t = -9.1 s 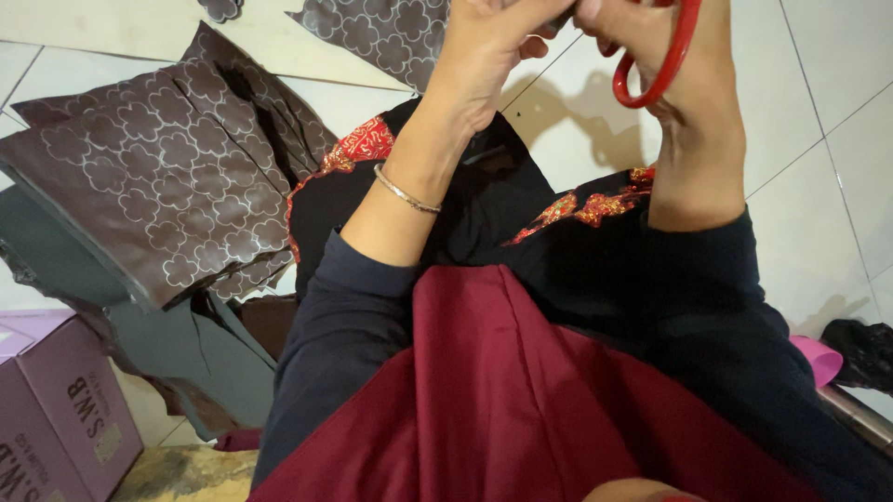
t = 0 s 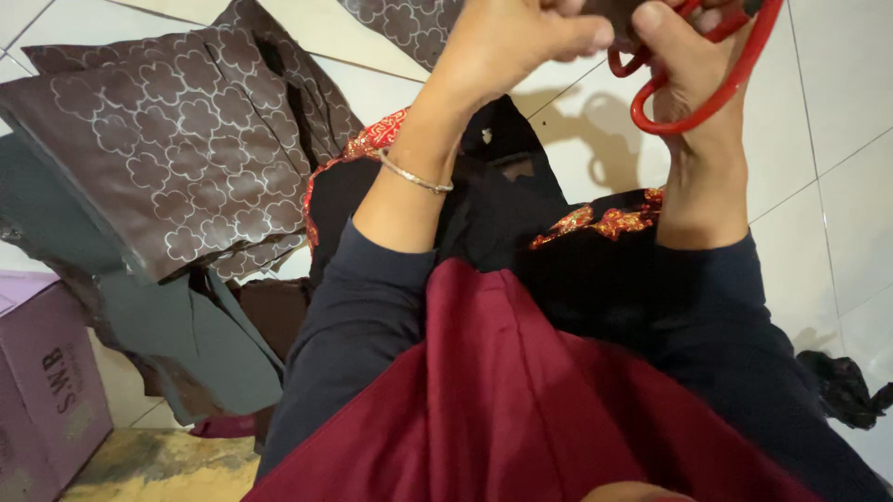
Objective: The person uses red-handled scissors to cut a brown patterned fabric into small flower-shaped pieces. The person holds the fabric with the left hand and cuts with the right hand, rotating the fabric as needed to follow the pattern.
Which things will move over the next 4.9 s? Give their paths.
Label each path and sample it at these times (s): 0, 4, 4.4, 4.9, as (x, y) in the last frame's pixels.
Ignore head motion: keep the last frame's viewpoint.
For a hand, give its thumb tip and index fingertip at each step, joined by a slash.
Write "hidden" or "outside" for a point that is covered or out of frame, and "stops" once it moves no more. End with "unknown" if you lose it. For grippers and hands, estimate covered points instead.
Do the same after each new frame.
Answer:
red-handled scissors: (702, 59) (637, 58) (808, 158) (880, 290)
brown flower-patterned fabric sheet: (407, 22) hidden (608, 128) (673, 222)
right hand: (655, 14)/(665, 2) (633, 26)/(597, 31) (721, 125)/(775, 122) (722, 245)/(790, 262)

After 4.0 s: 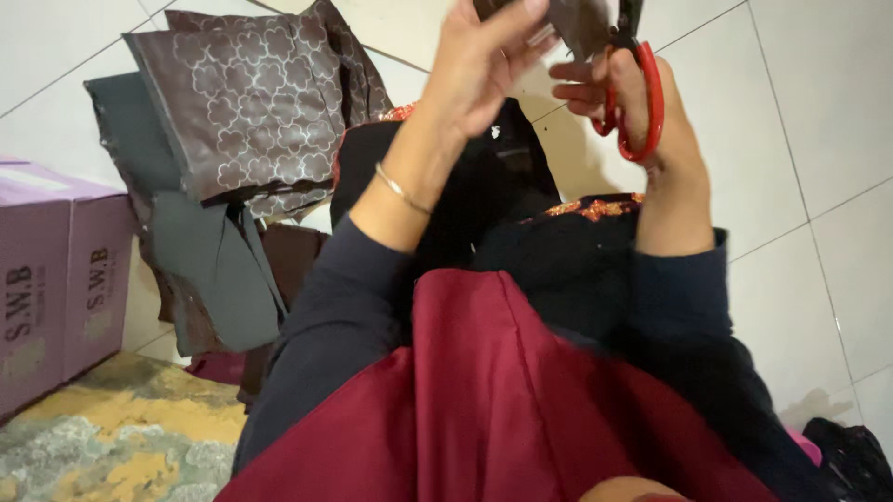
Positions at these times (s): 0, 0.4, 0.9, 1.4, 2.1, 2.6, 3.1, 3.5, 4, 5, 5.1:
red-handled scissors: (628, 77) (753, 137) (802, 225) (655, 248) (597, 265) stops
brown flower-patterned fabric sheet: hidden (592, 109) (626, 154) (564, 125) (551, 127) (555, 133) (555, 149) (552, 152) (547, 155) (563, 159) (563, 161)
right hand: (621, 46)/(598, 58) (681, 108)/(724, 107) (674, 192)/(726, 201) (616, 277)/(619, 238) (557, 299)/(576, 262) (557, 311)/(575, 272) (566, 315)/(577, 271) (566, 322)/(572, 285) (561, 320)/(575, 286) (571, 318)/(585, 291) (574, 318)/(592, 292)

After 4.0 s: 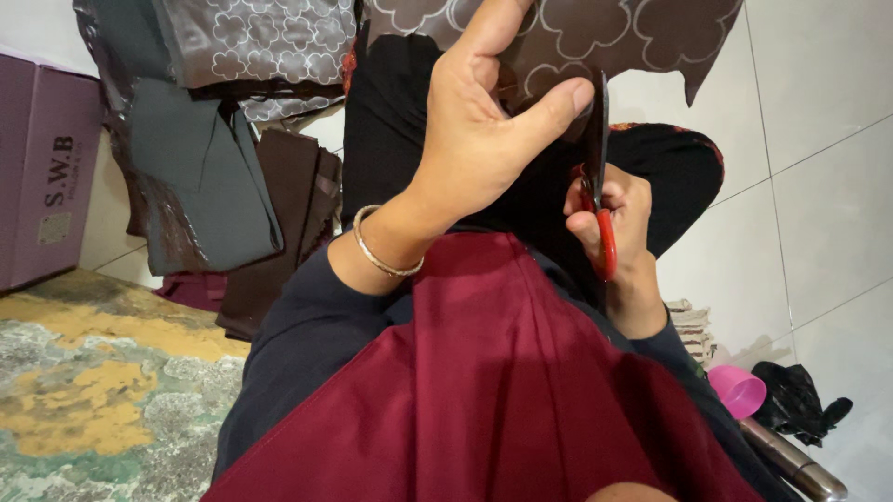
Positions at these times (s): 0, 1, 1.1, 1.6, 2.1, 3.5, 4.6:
red-handled scissors: (597, 181) (601, 184) (602, 184) (610, 185) (623, 186) (656, 192) (667, 207)
brown flower-patterned fabric sheet: (586, 36) (598, 47) (600, 47) (613, 52) (632, 59) (666, 76) (688, 90)
left hand: (584, 90)/outside (581, 103)/outside (584, 104)/outside (586, 112)/(581, 3) (592, 118)/(594, 1) (590, 138)/(628, 19) (590, 145)/(661, 33)
right hand: (574, 223)/(578, 210) (582, 224)/(585, 217) (585, 224)/(592, 218) (592, 227)/(596, 215) (603, 228)/(616, 215) (643, 244)/(651, 214) (657, 254)/(650, 221)

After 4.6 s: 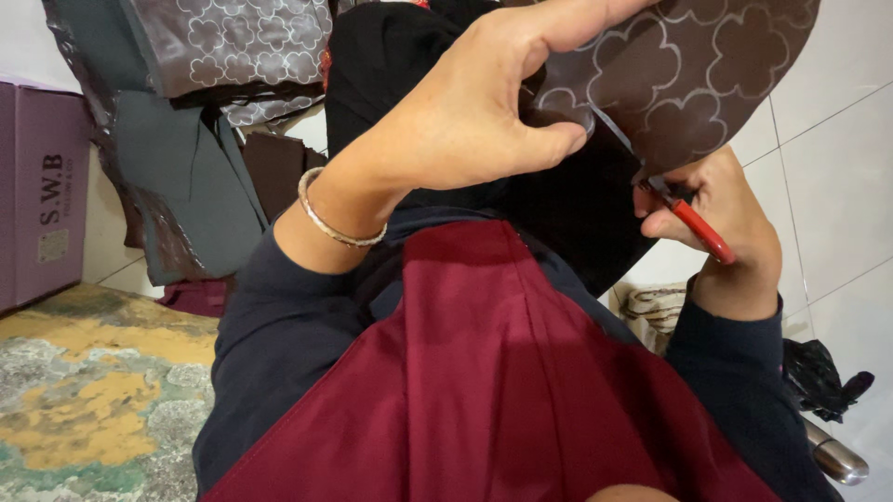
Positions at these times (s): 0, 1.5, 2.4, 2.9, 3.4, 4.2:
red-handled scissors: (661, 190) (645, 200) (636, 197) (628, 188) (629, 187) (645, 197)
brown flower-patterned fabric sheet: (670, 67) (689, 81) (688, 81) (684, 77) (689, 82) (701, 108)
left hand: (572, 132)/(637, 8) (566, 138)/(659, 9) (570, 133)/(657, 10) (576, 131)/(656, 10) (569, 132)/(667, 10) (557, 156)/(697, 48)
right hand: (651, 239)/(647, 204) (659, 250)/(639, 235) (640, 249)/(632, 239) (631, 243)/(625, 237) (643, 243)/(622, 233) (662, 246)/(620, 154)

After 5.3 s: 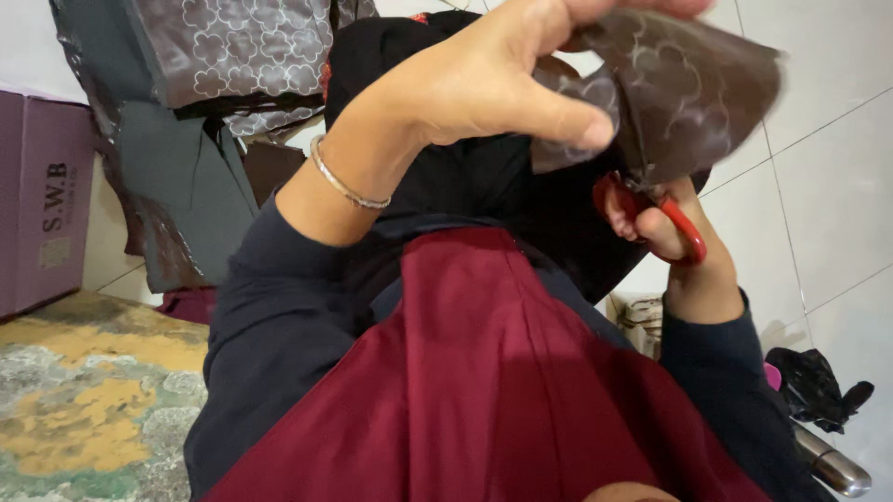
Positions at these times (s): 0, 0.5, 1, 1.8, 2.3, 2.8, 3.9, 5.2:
red-handled scissors: (642, 184) (623, 174) (620, 186) (628, 185) (622, 177) (619, 172) (643, 141) (696, 142)
brown flower-patterned fabric sheet: (670, 91) (650, 70) (676, 91) (675, 114) (683, 100) (686, 97) (530, 91) (503, 7)
left hand: (588, 133)/(663, 19) (605, 89)/outside (583, 107)/(639, 20) (594, 134)/(663, 24) (582, 131)/(651, 14) (576, 126)/(646, 7) (554, 75)/(547, 19) (588, 108)/(587, 55)
right hand: (651, 222)/(602, 181) (611, 223)/(603, 216) (637, 237)/(598, 228) (648, 239)/(597, 206) (665, 231)/(590, 221) (639, 225)/(599, 219) (636, 198)/(600, 183) (613, 148)/(625, 130)

